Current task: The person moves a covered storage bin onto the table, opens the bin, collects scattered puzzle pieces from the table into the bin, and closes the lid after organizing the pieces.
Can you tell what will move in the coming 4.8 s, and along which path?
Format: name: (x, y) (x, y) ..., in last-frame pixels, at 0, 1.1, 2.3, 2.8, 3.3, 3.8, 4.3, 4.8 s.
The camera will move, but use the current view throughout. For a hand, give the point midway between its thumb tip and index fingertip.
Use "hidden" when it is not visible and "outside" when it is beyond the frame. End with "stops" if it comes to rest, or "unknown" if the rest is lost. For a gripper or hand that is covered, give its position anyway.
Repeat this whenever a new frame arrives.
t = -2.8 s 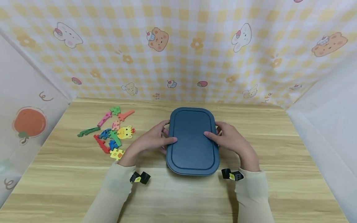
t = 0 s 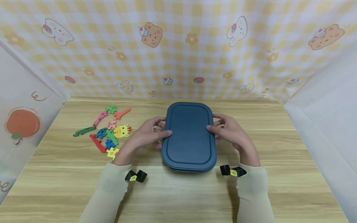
dark blue bin lid: (189, 135) (194, 132) (212, 133) (220, 133) (225, 134) (225, 134) (221, 135) (219, 137)
dark blue storage bin: (189, 140) (189, 139) (186, 139) (183, 138) (180, 138) (176, 136) stops
left hand: (167, 126) (164, 119) (163, 124) (160, 124) (157, 123) (153, 122) stops
right hand: (208, 121) (209, 116) (226, 119) (233, 120) (237, 121) (238, 121) (234, 122) (231, 128)

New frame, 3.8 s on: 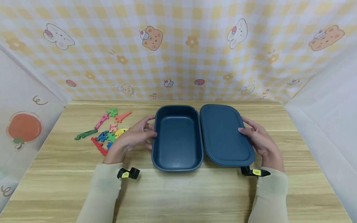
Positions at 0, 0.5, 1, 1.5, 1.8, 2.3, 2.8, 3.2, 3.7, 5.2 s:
dark blue bin lid: (226, 135) (222, 137) (221, 138) (219, 140) stops
left hand: (155, 125) (155, 124) (154, 125) (154, 125) (154, 125) (155, 125) (155, 125) (156, 125) (155, 126) (129, 126)
right hand: (239, 122) (235, 124) (232, 129) (232, 134) (233, 131) (207, 115) (197, 122) stops

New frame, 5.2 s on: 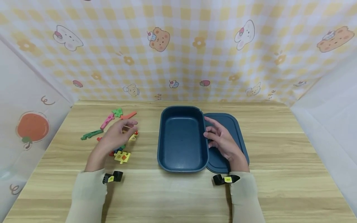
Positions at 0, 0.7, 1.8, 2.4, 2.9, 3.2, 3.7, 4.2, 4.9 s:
yellow giraffe head puzzle piece: (133, 136) (130, 135) (130, 133) (131, 131) (134, 129) (137, 129) (147, 125) (153, 125) (161, 126)
left hand: (135, 126) (134, 136) (134, 134) (133, 132) (137, 129) (139, 129) (150, 126) (157, 125) (167, 126)

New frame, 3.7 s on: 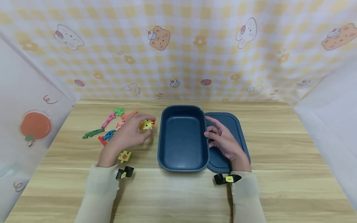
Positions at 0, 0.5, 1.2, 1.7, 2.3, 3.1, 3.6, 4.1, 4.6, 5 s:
yellow giraffe head puzzle piece: (147, 125) (153, 124) (162, 125) (168, 127) (175, 132) (179, 134) (181, 135) (182, 136) (180, 139) (180, 139)
left hand: (151, 125) (157, 124) (167, 126) (173, 129) (179, 133) (183, 136) (184, 138) (185, 138) (183, 134) (174, 132)

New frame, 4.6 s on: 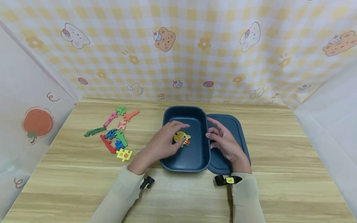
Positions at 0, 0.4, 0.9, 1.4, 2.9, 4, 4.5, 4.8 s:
yellow puzzle piece with orange spot: (124, 155) (124, 155) (124, 155) (124, 155) (125, 154) (125, 148) (127, 146) (129, 146)
left hand: (185, 134) (176, 132) (162, 133) (142, 147) (128, 159) (128, 149) (131, 147) (133, 147)

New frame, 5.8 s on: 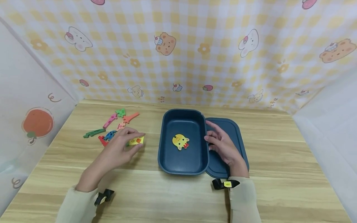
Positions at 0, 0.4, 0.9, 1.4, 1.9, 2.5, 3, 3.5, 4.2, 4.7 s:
yellow puzzle piece with orange spot: (137, 141) (144, 137) (156, 131) (165, 129) (176, 131) (182, 133) (184, 137) (184, 139) (180, 159) (180, 159)
left hand: (141, 141) (149, 138) (161, 131) (171, 129) (181, 133) (187, 135) (188, 138) (189, 140) (187, 137) (178, 133)

